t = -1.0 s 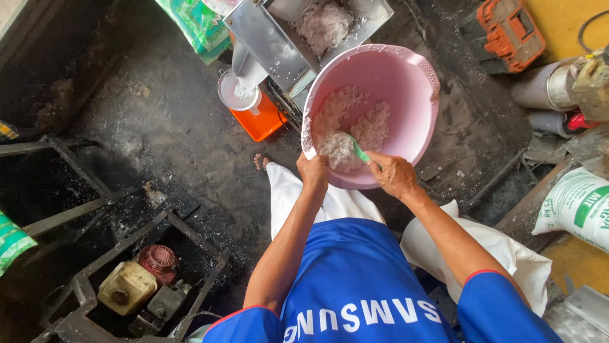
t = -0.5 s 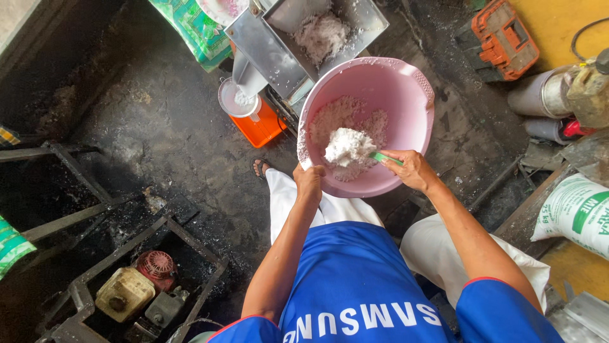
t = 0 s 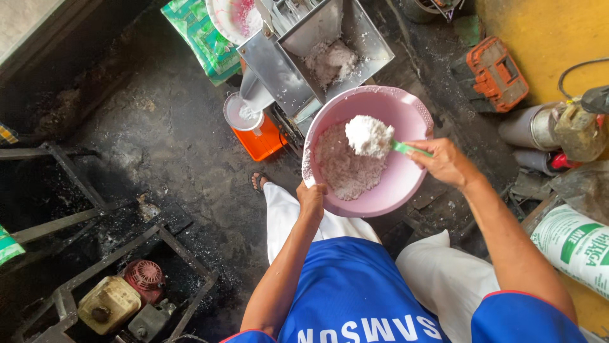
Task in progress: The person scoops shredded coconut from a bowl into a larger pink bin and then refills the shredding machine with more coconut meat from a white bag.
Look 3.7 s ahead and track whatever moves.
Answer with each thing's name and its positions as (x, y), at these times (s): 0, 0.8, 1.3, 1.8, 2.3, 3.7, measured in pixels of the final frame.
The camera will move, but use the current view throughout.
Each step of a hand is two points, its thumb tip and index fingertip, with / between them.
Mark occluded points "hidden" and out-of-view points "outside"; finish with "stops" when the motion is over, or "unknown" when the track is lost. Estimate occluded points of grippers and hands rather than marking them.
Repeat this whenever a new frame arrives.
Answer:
pink plastic basin: (367, 152) (291, 174) (195, 165) (198, 163) (213, 142) (272, 113)
green plastic scoop: (383, 141) (348, 44) (343, 64) (353, 35) (341, 61) (294, 82)
left hand: (327, 193)/(321, 181) (244, 215)/(238, 207) (162, 210)/(153, 203) (168, 211)/(151, 211) (186, 192)/(179, 193) (210, 147)/(208, 135)
right hand: (411, 157)/(401, 145) (363, 52)/(371, 69) (362, 73)/(366, 92) (364, 49)/(374, 70) (360, 60)/(369, 71) (300, 121)/(296, 101)

